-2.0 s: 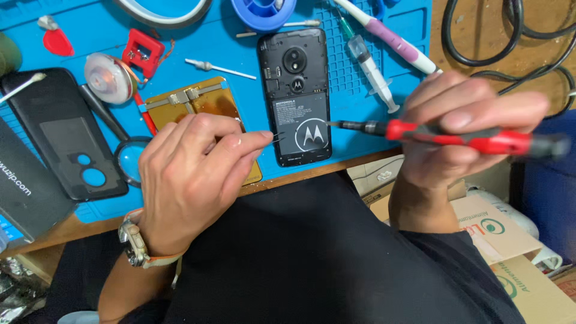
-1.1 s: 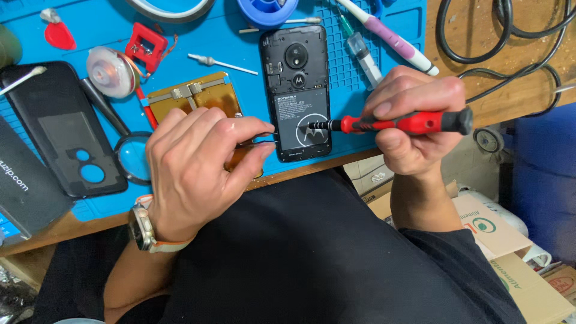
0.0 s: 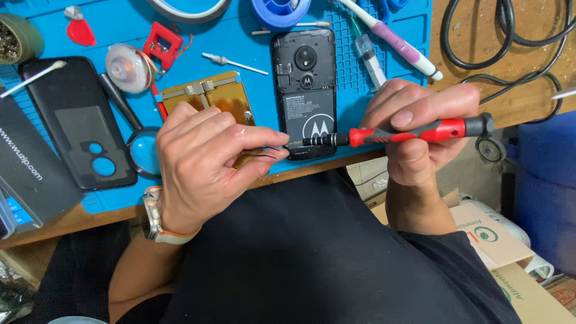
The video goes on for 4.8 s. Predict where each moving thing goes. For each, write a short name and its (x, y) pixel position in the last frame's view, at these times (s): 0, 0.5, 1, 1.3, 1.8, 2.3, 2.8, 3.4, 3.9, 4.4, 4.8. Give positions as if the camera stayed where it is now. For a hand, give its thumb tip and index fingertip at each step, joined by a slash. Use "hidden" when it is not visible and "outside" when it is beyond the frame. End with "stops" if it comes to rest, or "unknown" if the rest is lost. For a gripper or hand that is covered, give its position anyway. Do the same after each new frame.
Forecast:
red and black screwdriver: (398, 134) (392, 138) (388, 142) (386, 142) (387, 140) (389, 137) (447, 139) (466, 147) (447, 163) (415, 172) (373, 168)
left hand: (289, 145)/(283, 137) (284, 132)/(280, 136) (282, 131)/(277, 140) (282, 132)/(276, 141) (289, 142)/(279, 142) (296, 158)/(276, 140) (268, 134)/(273, 149) (291, 157)/(299, 157) (284, 166)/(313, 154) (278, 155)/(286, 162) (280, 168)/(292, 158)
right hand: (411, 144)/(408, 118) (403, 152)/(396, 124) (395, 154)/(385, 132) (393, 153)/(381, 132) (389, 148)/(380, 131) (397, 149)/(385, 128) (447, 156)/(463, 128) (466, 165)/outside (434, 163)/(552, 178) (405, 182)/(503, 187) (362, 165)/(427, 184)

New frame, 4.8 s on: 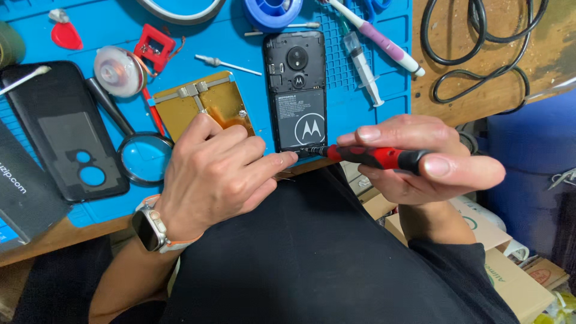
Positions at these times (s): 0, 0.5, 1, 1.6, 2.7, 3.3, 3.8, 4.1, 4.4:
red and black screwdriver: (373, 157) (337, 180) (343, 187) (342, 196) (339, 196) (335, 203) (329, 204) (327, 189) (334, 185)
left hand: (277, 167)/(289, 155) (267, 138)/(284, 137) (253, 114)/(258, 97) (355, 195)/(336, 180) (219, 139)/(221, 134) (218, 141)/(228, 132) stops
right hand: (360, 156)/(428, 165) (329, 197)/(371, 207) (362, 203)/(327, 171) (380, 274)/(368, 209) (312, 203)/(392, 226) (337, 203)/(367, 231) (328, 213)/(362, 229) (319, 200)/(362, 213) (310, 183)/(379, 206)

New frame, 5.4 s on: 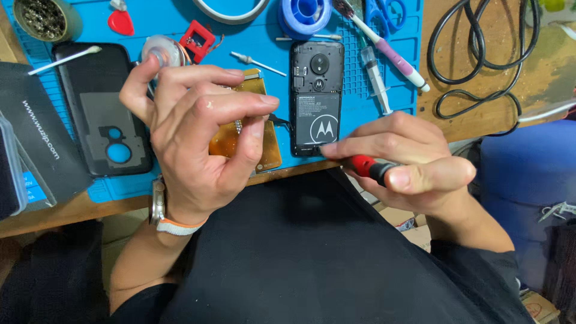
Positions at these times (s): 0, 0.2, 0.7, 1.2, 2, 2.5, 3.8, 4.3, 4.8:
red and black screwdriver: (359, 165) (355, 169) (350, 165) (365, 177) (375, 171) (370, 171) (434, 72) (427, 74) (424, 76)
black curved tweezers: (274, 120) (274, 120) (274, 120) (274, 120) (274, 120) (274, 120) hidden (146, 62) (153, 68)
left hand: (256, 113)/(267, 108) (254, 115)/(267, 108) (254, 115)/(266, 110) (259, 121)/(273, 119) (268, 123)/(278, 125) (268, 120)/(278, 118) (250, 93)/(250, 112) (164, 45)/(152, 41) (166, 47)/(167, 42)
right hand: (351, 171)/(386, 174) (331, 170)/(392, 185) (354, 170)/(387, 180) (343, 181)/(400, 198) (375, 185)/(419, 185) (351, 177)/(392, 196) (448, 76)/(477, 50) (436, 76)/(464, 56) (432, 81)/(452, 59)

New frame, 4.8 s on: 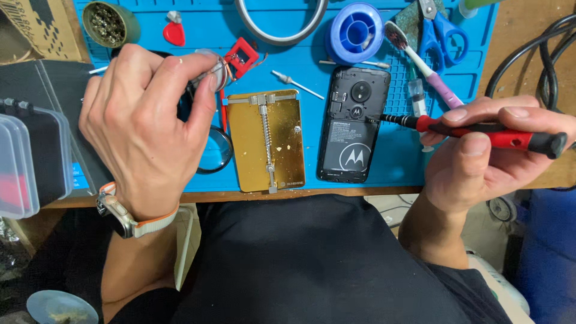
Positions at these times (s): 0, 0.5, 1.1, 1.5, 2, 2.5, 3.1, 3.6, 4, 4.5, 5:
black curved tweezers: (194, 83) (200, 83) (196, 79) (196, 79) (188, 76) (189, 78) (192, 77) (188, 76) (195, 107) (190, 79) (195, 78)
left hand: (208, 66)/(209, 63) (209, 67)/(213, 61) (210, 61)/(210, 61) (206, 54)/(212, 63) (200, 57)/(202, 61) (204, 56)/(205, 62) (201, 58)/(210, 60) (207, 55)/(205, 56) (222, 90)/(224, 89) (204, 58)/(206, 59) (205, 62)/(211, 60)
right hand: (479, 140)/(509, 118) (475, 135)/(509, 118) (471, 135)/(508, 121) (469, 136)/(504, 121) (467, 137)/(504, 119) (470, 138)/(503, 121) (469, 137)/(505, 118) (469, 140)/(508, 124) (483, 139)/(513, 128) (483, 143)/(514, 127) (480, 139)/(508, 127)

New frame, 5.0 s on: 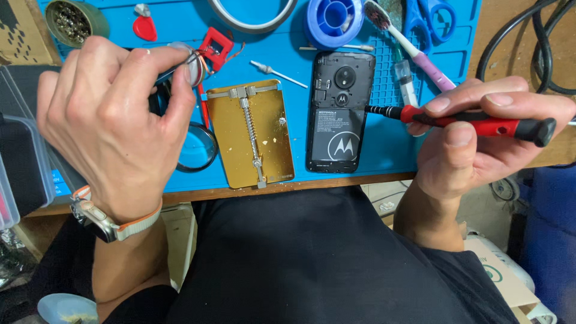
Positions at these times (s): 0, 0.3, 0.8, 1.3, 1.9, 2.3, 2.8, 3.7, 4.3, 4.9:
red and black screwdriver: (457, 121) (459, 120) (464, 125) (451, 157) (432, 151) (429, 150) (427, 149) (417, 150) (437, 132) (356, 116)
black curved tweezers: (166, 76) (167, 76) (196, 114) (228, 156) (231, 150) (233, 148) (232, 148) (234, 146) (222, 131) (211, 116)
left hand: (177, 58)/(181, 56) (172, 54)/(183, 58) (216, 117)/(216, 106) (266, 143)/(278, 146) (272, 134)/(284, 140) (279, 149)/(286, 138) (280, 140)/(289, 134) (280, 127)/(290, 124) (273, 112)/(269, 106) (239, 109)/(231, 88)
right hand: (464, 122)/(493, 108) (463, 122)/(495, 108) (470, 131)/(503, 115) (474, 176)/(518, 140) (445, 172)/(493, 143) (446, 169)/(490, 143) (436, 167)/(483, 144) (417, 170)/(467, 145) (441, 146)/(491, 125) (382, 147)/(373, 132)

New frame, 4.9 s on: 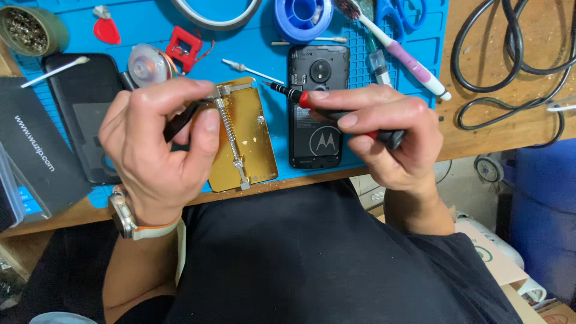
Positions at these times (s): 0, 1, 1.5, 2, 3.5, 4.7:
red and black screwdriver: (331, 110) (358, 146) (358, 150) (359, 152) (360, 145) (466, 180)
black curved tweezers: (183, 119) (190, 155) (193, 155) (205, 160) (200, 161) (266, 174)
left hand: (211, 110)/(202, 89) (257, 154)/(242, 147) (258, 149)/(235, 149) (263, 147)/(246, 156) (251, 149)/(241, 155) (277, 160)/(269, 164)
right hand: (359, 140)/(350, 125) (417, 164)/(412, 145) (416, 166)/(410, 145) (408, 170)/(408, 141) (403, 160)/(431, 122) (474, 190)/(531, 185)

